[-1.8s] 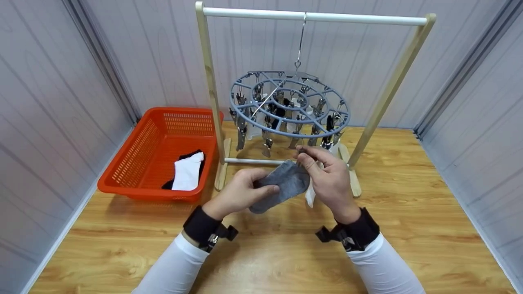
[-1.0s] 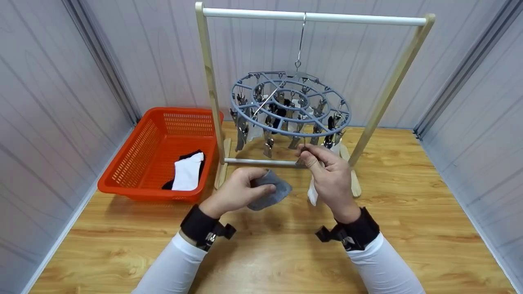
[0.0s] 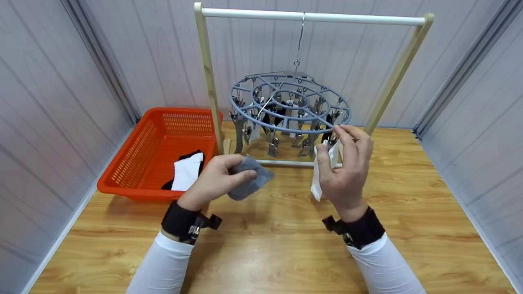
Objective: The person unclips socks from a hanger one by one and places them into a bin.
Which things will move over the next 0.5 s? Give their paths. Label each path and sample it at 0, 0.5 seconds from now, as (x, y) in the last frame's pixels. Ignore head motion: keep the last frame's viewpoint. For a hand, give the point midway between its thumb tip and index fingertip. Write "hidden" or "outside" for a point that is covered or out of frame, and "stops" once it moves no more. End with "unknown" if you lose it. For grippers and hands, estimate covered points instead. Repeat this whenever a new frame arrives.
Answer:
gray sock: (250, 178) (218, 155)
left hand: (251, 172) (218, 143)

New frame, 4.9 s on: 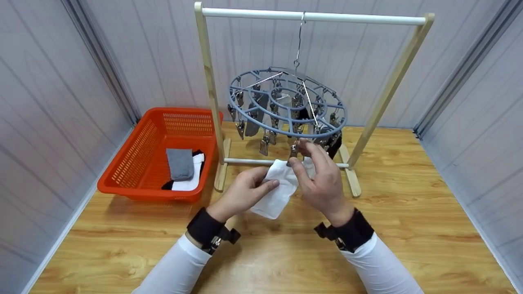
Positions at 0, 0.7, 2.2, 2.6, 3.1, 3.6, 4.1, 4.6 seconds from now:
white sock: (276, 190) (278, 193) (280, 195) (278, 195) (275, 197) (265, 190) (248, 175) (213, 159)
left hand: (277, 178) (280, 180) (280, 184) (279, 185) (275, 189) (264, 181) (246, 163) (211, 141)
right hand: (293, 148) (291, 148) (291, 151) (291, 151) (293, 151) (297, 147) (319, 144) (323, 134)

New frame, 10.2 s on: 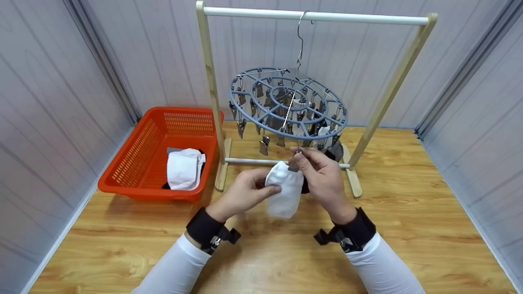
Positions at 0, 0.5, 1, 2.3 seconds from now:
white sock: (284, 189) (284, 190) (282, 193) (249, 174)
left hand: (278, 185) (279, 186) (277, 188) (244, 164)
right hand: (291, 151) (293, 151) (295, 151) (320, 140)

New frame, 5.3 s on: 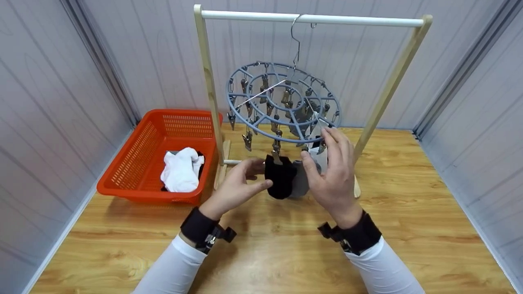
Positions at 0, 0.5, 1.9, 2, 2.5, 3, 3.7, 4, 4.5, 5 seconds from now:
black sock: (279, 176) (275, 180) (277, 192) (277, 192) (278, 193) (279, 195) (277, 199) (273, 202) (267, 199) (248, 184)
left hand: (266, 169) (268, 174) (277, 181) (277, 181) (277, 184) (277, 186) (276, 191) (274, 194) (266, 190) (250, 173)
right hand: (311, 139) (310, 141) (287, 152) (287, 152) (287, 153) (287, 156) (288, 158) (289, 157) (290, 156) (299, 151)

